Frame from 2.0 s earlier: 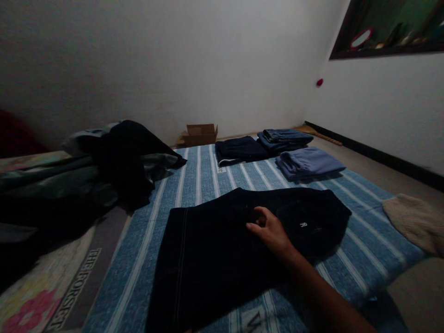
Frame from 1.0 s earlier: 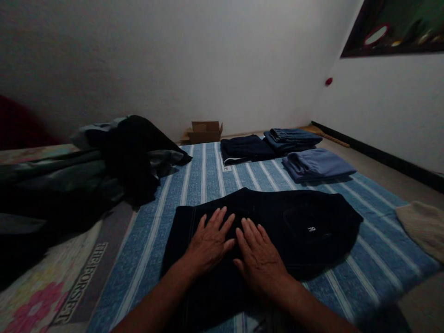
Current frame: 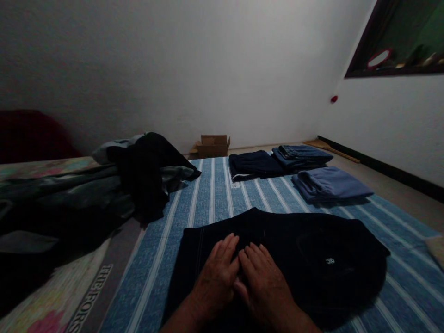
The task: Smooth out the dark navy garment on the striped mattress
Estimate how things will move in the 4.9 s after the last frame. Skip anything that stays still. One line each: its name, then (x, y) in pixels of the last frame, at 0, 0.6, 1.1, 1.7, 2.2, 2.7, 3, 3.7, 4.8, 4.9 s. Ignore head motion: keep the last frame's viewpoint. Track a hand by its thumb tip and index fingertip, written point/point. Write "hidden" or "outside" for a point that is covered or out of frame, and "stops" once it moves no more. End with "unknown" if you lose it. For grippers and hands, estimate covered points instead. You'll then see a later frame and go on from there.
left hand: (233, 269)/(245, 253) (238, 277)/(249, 263) (254, 291)/(255, 278) (271, 305)/(258, 278) (273, 304)/(256, 278) (272, 305)/(257, 277) (272, 304)/(258, 275) (274, 306)/(259, 265) (274, 303)/(260, 254) (272, 304)/(260, 255)
right hand: (239, 279)/(238, 254) (247, 267)/(239, 264) (234, 239)/(240, 244) (227, 246)/(243, 248) (232, 234)/(237, 240) (241, 243)/(241, 246) (241, 239)/(240, 241) (232, 237)/(242, 243) (239, 265)/(238, 249) (239, 265)/(238, 249)

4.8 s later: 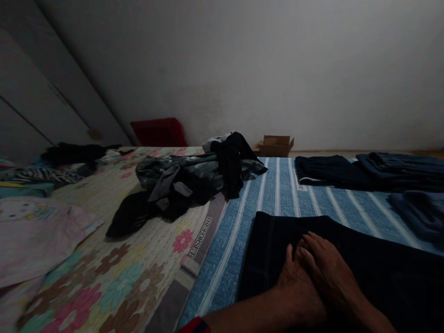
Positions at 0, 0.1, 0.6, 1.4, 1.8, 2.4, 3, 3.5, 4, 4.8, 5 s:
black garment with gray lining: (164, 196) (164, 196) (164, 196) (157, 220) (157, 208) stops
bunch of gray-green and black clothes: (217, 166) (217, 166) (217, 166) (217, 166) (217, 166) (212, 165) (207, 165) hidden hidden (210, 167) (214, 166)
left hand: (347, 303)/(334, 250) (343, 302)/(333, 252) (220, 206)/(223, 193) (165, 218)/(165, 217) (212, 200)/(218, 185) (213, 167)/(214, 165) (203, 158)/(200, 159) unknown
right hand: (305, 253)/(302, 239) (305, 253)/(302, 239) (300, 267)/(300, 249) (304, 271)/(300, 256) (303, 268)/(300, 253) unknown

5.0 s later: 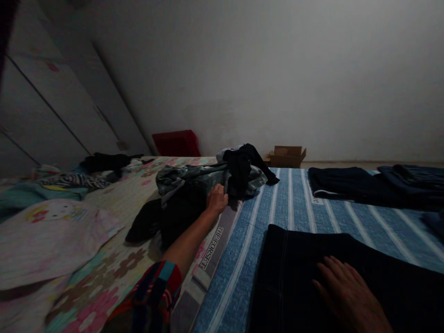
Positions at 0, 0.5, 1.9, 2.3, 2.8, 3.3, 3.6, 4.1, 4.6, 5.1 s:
left hand: (226, 195)/(226, 190) (237, 212)/(238, 206) (319, 262)/(316, 250) (320, 263)/(317, 252) (319, 263)/(316, 252) (323, 267)/(319, 256) unknown
right hand: (317, 286)/(316, 268) (316, 278)/(315, 266) (317, 271)/(313, 260) (317, 271)/(313, 261) (318, 272)/(313, 262) (321, 277)/(314, 266) stops

